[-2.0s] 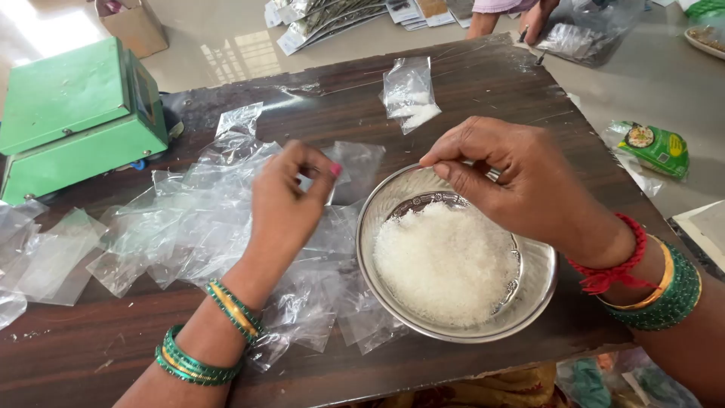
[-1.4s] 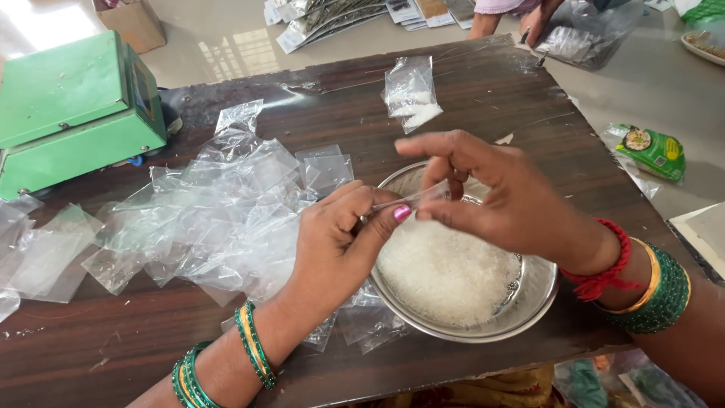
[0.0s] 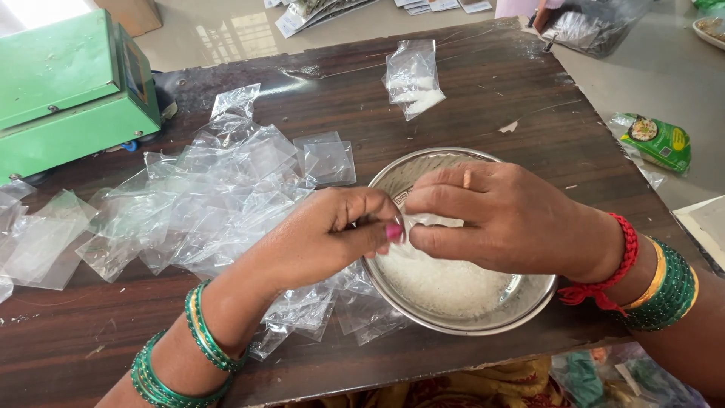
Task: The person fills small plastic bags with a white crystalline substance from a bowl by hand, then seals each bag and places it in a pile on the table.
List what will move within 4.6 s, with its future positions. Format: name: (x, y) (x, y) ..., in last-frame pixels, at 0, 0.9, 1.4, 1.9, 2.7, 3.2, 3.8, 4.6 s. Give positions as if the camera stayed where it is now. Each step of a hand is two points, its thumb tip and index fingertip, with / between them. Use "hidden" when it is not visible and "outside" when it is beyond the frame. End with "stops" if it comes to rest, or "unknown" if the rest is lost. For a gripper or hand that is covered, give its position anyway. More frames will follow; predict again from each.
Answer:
left hand: (394, 235)/(396, 243) (408, 253)/(413, 164) (404, 252)/(415, 206) (403, 256)/(414, 210) (404, 253)/(409, 219) (401, 255)/(406, 216) (400, 255)/(410, 215) (412, 256)/(417, 205)
right hand: (434, 243)/(421, 234) (424, 257)/(395, 239) (438, 245)/(397, 223) (449, 250)/(432, 239) (440, 254)/(436, 249) (434, 265)/(418, 242) (463, 254)/(461, 221) (485, 229)/(460, 211)

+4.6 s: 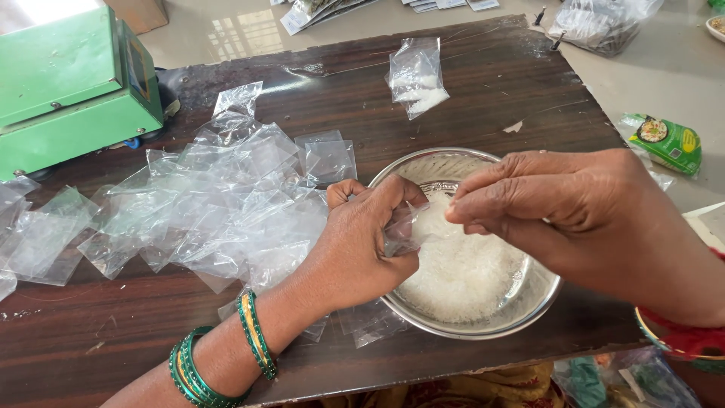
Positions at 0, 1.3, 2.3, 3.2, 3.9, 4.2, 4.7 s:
small clear plastic bag: (402, 227) (412, 180) (413, 185) (428, 93) stops
small clear plastic bag: (331, 161) (331, 161) (331, 161) (331, 161) (324, 150) (388, 188) (406, 199)
left hand: (413, 257)/(419, 206) (418, 220)/(414, 194) (412, 212)/(384, 220) (334, 192)/(327, 154) (316, 155)/(306, 155) (371, 200)/(355, 199) (401, 213)/(371, 218)
right hand: (487, 231)/(462, 212) (448, 189)/(448, 186) (443, 206)/(446, 192) (443, 85)/(441, 75) (471, 87)/(461, 78) (399, 208)/(375, 164) (417, 213)/(393, 191)

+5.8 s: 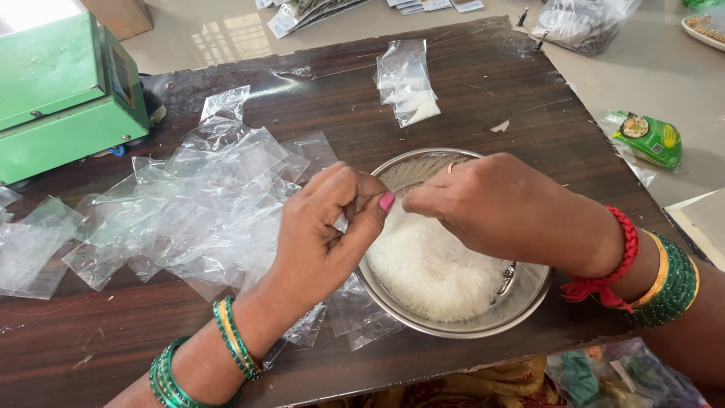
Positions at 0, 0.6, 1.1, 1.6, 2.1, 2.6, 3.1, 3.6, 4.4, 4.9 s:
small clear plastic bag: (395, 207) (382, 229) (385, 232) (389, 234) (384, 230) (389, 234) (392, 227) stops
left hand: (375, 205)/(364, 205) (398, 253)/(405, 165) (411, 261)/(399, 155) (410, 266)/(407, 165) (404, 249)/(407, 188) (435, 275)/(407, 196) (426, 259)/(408, 204) (424, 256)/(406, 202) (423, 253)/(402, 194) (419, 253)/(402, 194)
right hand: (446, 214)/(413, 206) (421, 241)/(403, 232) (422, 237)/(388, 215) (423, 247)/(384, 243) (444, 238)/(390, 236) (444, 246)/(407, 245) (468, 182)/(454, 182) (455, 255)/(437, 240) (421, 228)/(395, 209) (440, 238)/(420, 224)

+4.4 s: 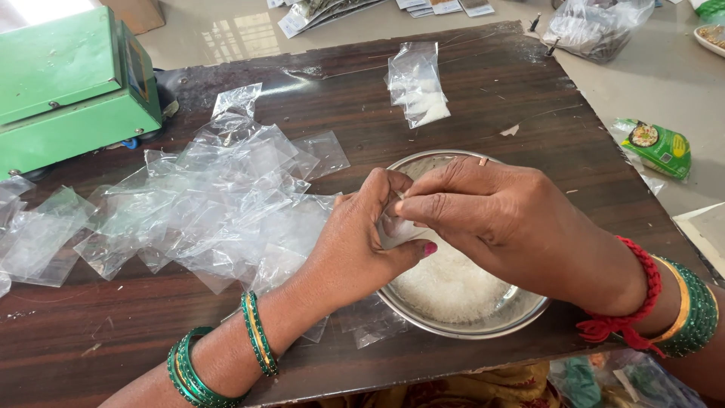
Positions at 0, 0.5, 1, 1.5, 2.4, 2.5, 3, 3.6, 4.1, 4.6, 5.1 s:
small clear plastic bag: (399, 224) (401, 221) (400, 221) (383, 227) (482, 75) (486, 69) (429, 106) stops
small clear plastic bag: (323, 154) (323, 154) (323, 154) (323, 154) (323, 154) (323, 154) (323, 154) (325, 161) (381, 134) (403, 179) (404, 195)
left hand: (431, 252)/(411, 193) (426, 252)/(411, 194) (428, 251)/(413, 195) (389, 211)/(418, 192) (373, 170)/(367, 149) (341, 193)/(342, 183) (315, 219)/(323, 204) (313, 172)/(313, 170) (353, 158)/(354, 156) (390, 193)/(389, 195) (401, 204)/(370, 211)
right hand: (430, 226)/(405, 207) (448, 238)/(428, 223) (441, 212)/(428, 196) (453, 179)/(429, 163) (504, 77)/(507, 68) (502, 73)/(505, 67) (456, 107)/(454, 94) (483, 99)/(474, 96) (429, 176)/(403, 142) (429, 196)/(425, 191) (429, 199)/(442, 194)

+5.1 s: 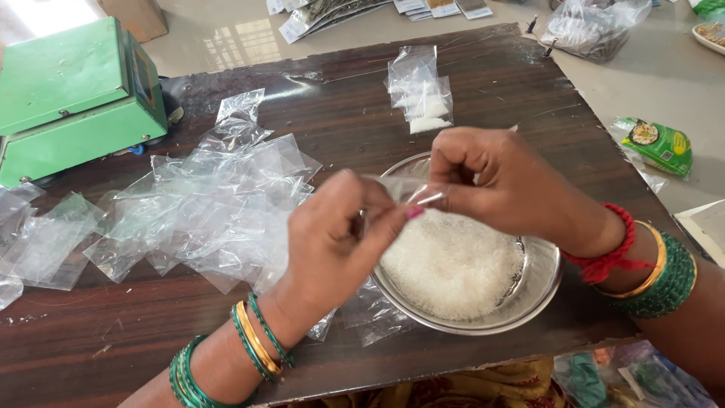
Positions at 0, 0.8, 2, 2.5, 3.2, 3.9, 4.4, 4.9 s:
small clear plastic bag: (406, 195) (394, 210) (402, 224) (400, 215) (391, 226) (390, 218) (387, 211) (394, 219)
left hand: (403, 204)/(372, 212) (397, 210)/(387, 199) (408, 228)/(389, 228) (391, 210)/(387, 212) (401, 248)/(412, 173) (398, 235)/(403, 195) (398, 231)/(400, 182) (406, 252)/(407, 183)
right hand: (430, 200)/(443, 195) (416, 217)/(401, 206) (426, 227)/(431, 224) (422, 261)/(410, 220) (421, 249)/(416, 226) (471, 159)/(459, 154) (453, 251)/(427, 241) (454, 225)/(429, 211)

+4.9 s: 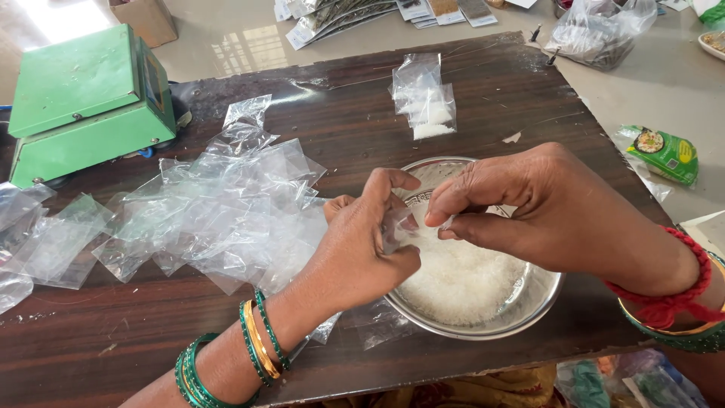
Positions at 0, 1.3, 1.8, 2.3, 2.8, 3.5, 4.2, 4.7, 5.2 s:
small clear plastic bag: (398, 224) (406, 224) (409, 225) (397, 215) (390, 197) (490, 88) (436, 114) stops
left hand: (409, 258)/(411, 189) (403, 264)/(420, 199) (405, 264)/(417, 198) (406, 251)/(414, 197) (408, 215)/(432, 187) (375, 189)/(372, 172) (328, 206)/(327, 199) (372, 308)/(350, 251) (372, 304)/(354, 261)
right hand: (456, 232)/(432, 218) (457, 252)/(444, 245) (446, 204)/(431, 186) (457, 196)/(441, 185) (438, 211)/(423, 161) (503, 83)/(509, 70) (459, 117)/(460, 104) (506, 92)/(494, 101) (467, 161)/(457, 166)

